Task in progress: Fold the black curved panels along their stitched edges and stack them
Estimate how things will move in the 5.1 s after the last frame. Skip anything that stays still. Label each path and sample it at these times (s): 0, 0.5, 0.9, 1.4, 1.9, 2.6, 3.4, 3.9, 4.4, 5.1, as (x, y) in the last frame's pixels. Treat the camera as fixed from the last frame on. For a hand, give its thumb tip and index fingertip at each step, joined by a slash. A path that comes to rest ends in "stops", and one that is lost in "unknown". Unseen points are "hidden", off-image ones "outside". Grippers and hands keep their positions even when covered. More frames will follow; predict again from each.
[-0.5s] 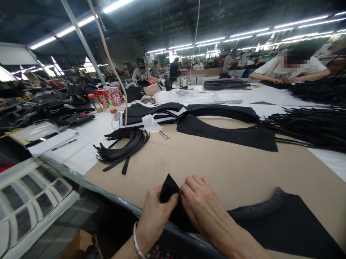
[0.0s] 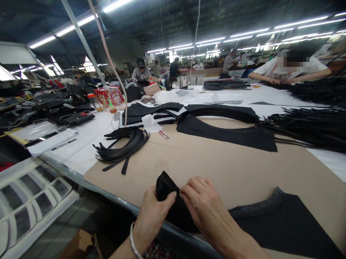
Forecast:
black curved fabric panel: (227, 227) (225, 223) (224, 223) (224, 225) (211, 227) (211, 228) (211, 229) (210, 216) (199, 208) (205, 210)
left hand: (175, 192)/(172, 200) (180, 193)/(176, 204) (179, 196)/(175, 206) (180, 195)/(176, 202) (178, 192)/(177, 193) (179, 192)/(174, 184) (181, 192)/(175, 183) (170, 181)/(166, 176) (166, 185)/(176, 178) (178, 191)/(190, 187)
right hand: (185, 192)/(183, 199) (186, 195)/(183, 202) (186, 194)/(183, 202) (187, 195)/(184, 204) (190, 193)/(189, 200) unknown

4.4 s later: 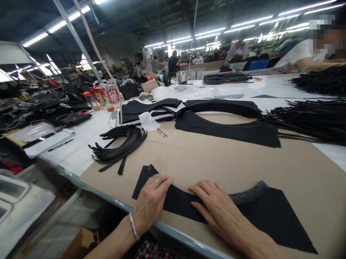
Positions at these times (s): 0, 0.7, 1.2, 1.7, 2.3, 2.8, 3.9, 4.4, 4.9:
black curved fabric panel: (197, 210) (203, 212) (211, 215) (212, 217) (216, 221) (222, 226) (216, 225) (209, 221) (202, 215)
left hand: (163, 186)/(173, 178) (176, 192)/(187, 188) (199, 203)/(211, 207) (197, 211)/(209, 206) (197, 213)/(215, 206) (203, 218)/(218, 210) (214, 226)/(227, 214) (215, 224)/(231, 213) (226, 231)/(240, 218)
right hand: (196, 201)/(190, 197) (216, 206)/(211, 203) (220, 206)/(211, 208) (225, 207)/(218, 212) (231, 214)/(222, 215) (232, 217)/(223, 214) (239, 221)/(228, 221) (252, 224)/(240, 224) (254, 226)/(246, 225)

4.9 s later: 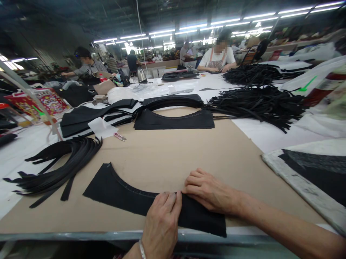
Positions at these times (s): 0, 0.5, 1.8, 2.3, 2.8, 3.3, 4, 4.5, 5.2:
left hand: (172, 208)/(183, 193) (174, 203)/(188, 192) (187, 200)/(200, 196) (187, 205)/(199, 191) (188, 199)/(202, 187) (191, 201)/(202, 188) (190, 200)/(202, 188) (189, 201)/(203, 188) (194, 202)/(203, 188)
right hand: (190, 194)/(187, 196) (197, 192)/(194, 194) (206, 191)/(199, 192) (209, 193)/(200, 194) (214, 189)/(203, 190) (218, 189)/(204, 189) (222, 196)/(205, 189) (224, 196)/(209, 186) (230, 196)/(208, 185)

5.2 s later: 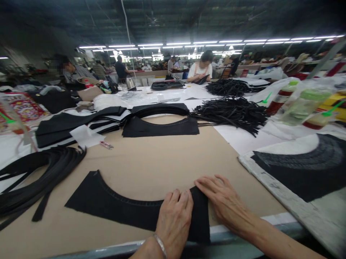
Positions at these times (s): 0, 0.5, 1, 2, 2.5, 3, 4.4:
black curved fabric panel: (143, 214) (167, 216) (164, 218) (147, 212) (166, 162) (159, 132) (153, 131)
black curved fabric panel: (311, 177) (311, 177) (311, 177) hidden hidden hidden outside
left hand: (180, 206)/(188, 191) (152, 218)/(158, 199) (143, 220)/(151, 201) (85, 189)/(79, 183) (114, 148)/(111, 148) (127, 125)/(122, 121) (252, 163)/(263, 157)
right hand: (210, 195)/(192, 187) (193, 205)/(182, 192) (189, 201)/(174, 190) unknown

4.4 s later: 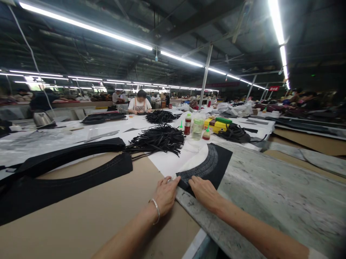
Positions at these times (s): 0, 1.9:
black curved fabric panel: (212, 175) outside
left hand: (174, 189)/(181, 178) (188, 197)/(191, 201)
right hand: (195, 185)/(192, 188) (274, 156)/(267, 156)

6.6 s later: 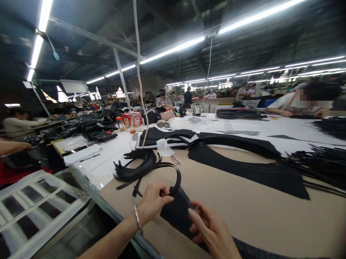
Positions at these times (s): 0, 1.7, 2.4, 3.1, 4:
black curved fabric panel: (197, 232) outside stops
narrow black curved strip: (175, 168) outside (241, 245) stops
left hand: (172, 198)/(165, 199) (218, 243)/(218, 258) (223, 229)/(219, 234) stops

